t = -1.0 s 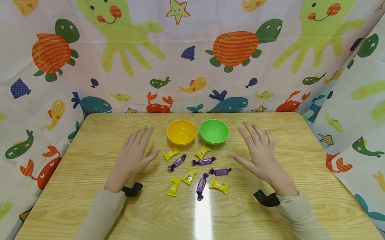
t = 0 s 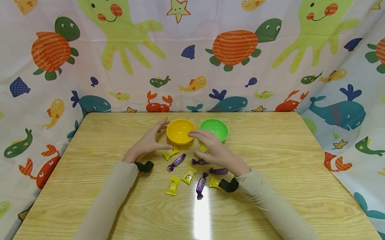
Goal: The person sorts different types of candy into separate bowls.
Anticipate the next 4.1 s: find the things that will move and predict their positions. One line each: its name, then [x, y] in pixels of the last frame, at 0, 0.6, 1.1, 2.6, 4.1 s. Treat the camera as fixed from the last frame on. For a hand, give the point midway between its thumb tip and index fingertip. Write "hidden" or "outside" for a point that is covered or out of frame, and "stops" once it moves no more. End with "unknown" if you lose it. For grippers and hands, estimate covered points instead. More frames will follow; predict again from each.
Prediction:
yellow wrapped candy: [171, 153] [171, 153] [170, 154] [168, 156] [179, 137]
left hand: [172, 131] [175, 130] [176, 129] [176, 130] [179, 136]
right hand: [192, 143] [174, 155] [173, 154] [171, 155] [182, 137]

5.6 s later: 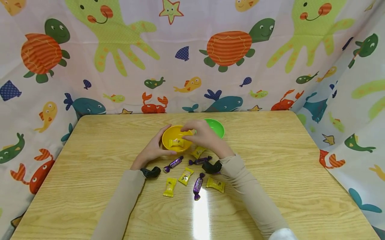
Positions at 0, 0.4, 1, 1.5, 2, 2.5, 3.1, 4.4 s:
yellow wrapped candy: [198, 152] [198, 152] [198, 152] [195, 154] [196, 155] [196, 155] [198, 151] [177, 143]
right hand: [183, 134] [194, 143] [198, 152] [199, 153] [200, 154] [200, 156] [199, 152] [178, 143]

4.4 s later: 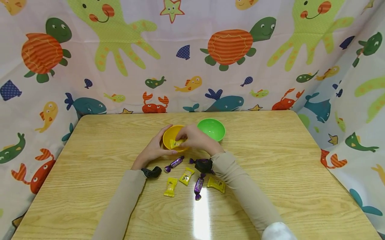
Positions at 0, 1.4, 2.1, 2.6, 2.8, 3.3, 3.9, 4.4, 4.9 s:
right hand: [179, 143] [180, 142] [177, 156] [173, 176] [171, 182] [173, 187] [172, 189] [173, 190] [172, 192]

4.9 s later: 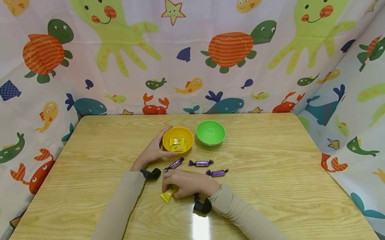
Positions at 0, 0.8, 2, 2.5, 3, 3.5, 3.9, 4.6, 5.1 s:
yellow wrapped candy: [169, 193] [169, 192] [176, 147] [176, 140] [176, 141] [175, 142] [178, 141] stops
right hand: [171, 194] [171, 191] [176, 148] [178, 139] [179, 141] [179, 141] [178, 140] [182, 147] [186, 168]

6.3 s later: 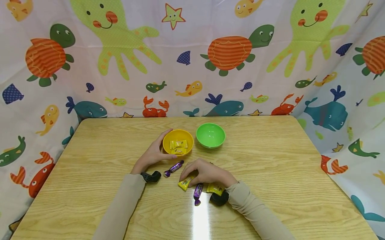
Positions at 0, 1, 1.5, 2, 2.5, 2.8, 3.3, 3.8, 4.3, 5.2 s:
yellow wrapped candy: [186, 183] [183, 177] [182, 161] [178, 146] [176, 147] stops
right hand: [185, 182] [183, 177] [182, 162] [179, 145] [177, 148] [178, 149] [177, 150] [180, 146] [194, 146] [217, 181]

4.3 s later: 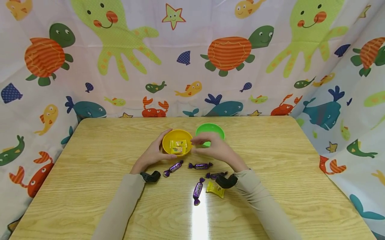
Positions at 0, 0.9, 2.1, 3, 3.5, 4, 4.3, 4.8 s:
yellow wrapped candy: [215, 189] [215, 189] [216, 190] [212, 162] [191, 142] [178, 140] [176, 142] [176, 143]
right hand: [194, 146] [217, 181] [216, 190] [212, 163] [193, 143] [180, 139] [180, 140] [182, 142]

